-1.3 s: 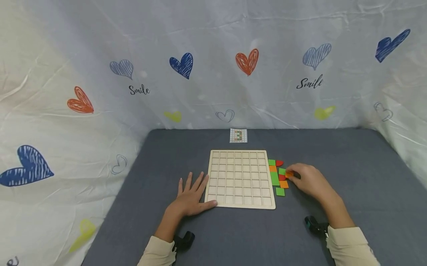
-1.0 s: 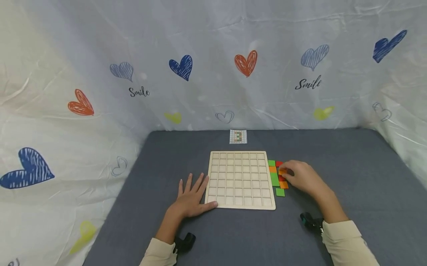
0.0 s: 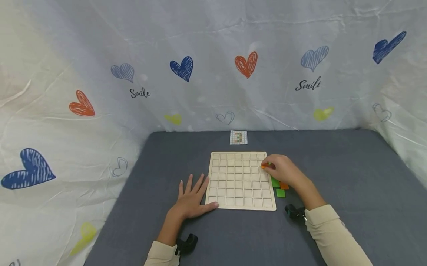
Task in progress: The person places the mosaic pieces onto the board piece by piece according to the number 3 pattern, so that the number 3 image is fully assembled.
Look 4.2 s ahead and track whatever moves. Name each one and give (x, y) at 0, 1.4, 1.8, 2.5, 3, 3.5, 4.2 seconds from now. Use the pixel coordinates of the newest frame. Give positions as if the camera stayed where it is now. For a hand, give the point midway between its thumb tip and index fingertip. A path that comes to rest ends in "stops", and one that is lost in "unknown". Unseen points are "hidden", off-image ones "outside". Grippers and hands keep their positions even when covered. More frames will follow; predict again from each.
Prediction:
orange square tile: (264, 166) (244, 164) (238, 165) (233, 164) stops
right hand: (262, 168) (244, 163) (238, 164) (233, 163) (231, 163) (230, 166) (250, 157)

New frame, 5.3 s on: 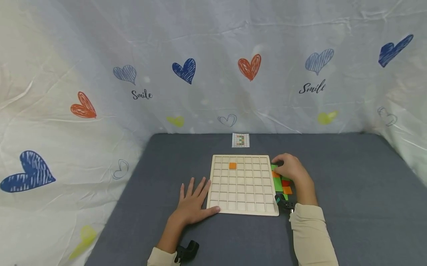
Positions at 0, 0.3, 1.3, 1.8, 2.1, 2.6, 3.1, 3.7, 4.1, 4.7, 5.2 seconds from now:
green square tile: (274, 168) (276, 163) (266, 161) (252, 165) (247, 167) (244, 167) (240, 167) stops
right hand: (272, 167) (272, 164) (264, 162) (250, 167) (246, 168) (243, 169) (240, 169) (237, 171) (242, 167) (279, 162) (276, 161)

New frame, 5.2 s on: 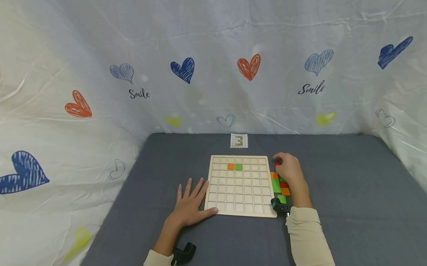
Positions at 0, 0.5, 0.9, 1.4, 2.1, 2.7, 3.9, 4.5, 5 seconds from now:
red quarter-circle tile: (278, 163) (277, 163) (276, 161) (271, 162) (258, 162) (252, 165) (246, 167) stops
right hand: (274, 162) (274, 162) (273, 161) (268, 160) (254, 163) (248, 166) (246, 167) (246, 166) (263, 165)

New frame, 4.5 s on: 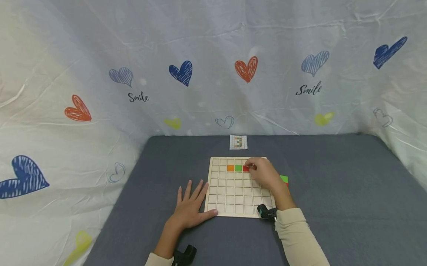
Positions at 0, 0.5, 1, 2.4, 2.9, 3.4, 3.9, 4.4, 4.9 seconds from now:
green square tile: (284, 179) (284, 179) (284, 180) (284, 172) (281, 169) (275, 167) (269, 170) (262, 171) (256, 173)
right hand: (246, 167) (262, 166) (281, 175) (282, 172) (277, 169) (272, 166) (266, 168) (259, 170) (253, 172)

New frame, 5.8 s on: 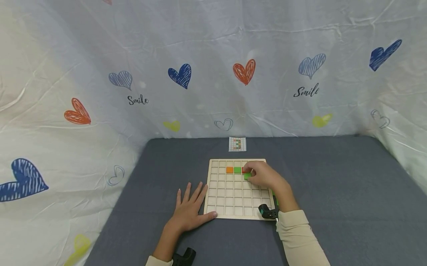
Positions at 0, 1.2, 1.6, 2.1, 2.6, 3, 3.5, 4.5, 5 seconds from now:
orange square tile: hidden hidden (273, 177) (273, 177) (274, 174) (274, 173) (275, 172) (269, 174) (258, 176)
right hand: (245, 176) (262, 169) (267, 174) (268, 175) (272, 173) (271, 174) (271, 174) (266, 175) (254, 177)

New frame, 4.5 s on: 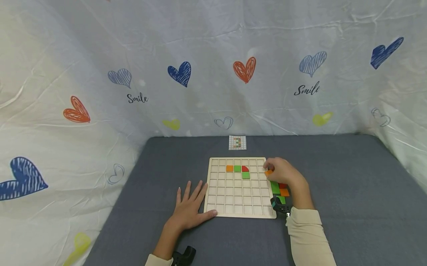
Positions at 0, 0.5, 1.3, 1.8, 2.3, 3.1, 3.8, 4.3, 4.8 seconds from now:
orange square tile: (269, 173) (258, 175) (249, 177) (248, 179) (246, 180) (245, 184) stops
right hand: (266, 174) (254, 176) (246, 178) (244, 181) (244, 183) (243, 187) (275, 184) (282, 185) (276, 183)

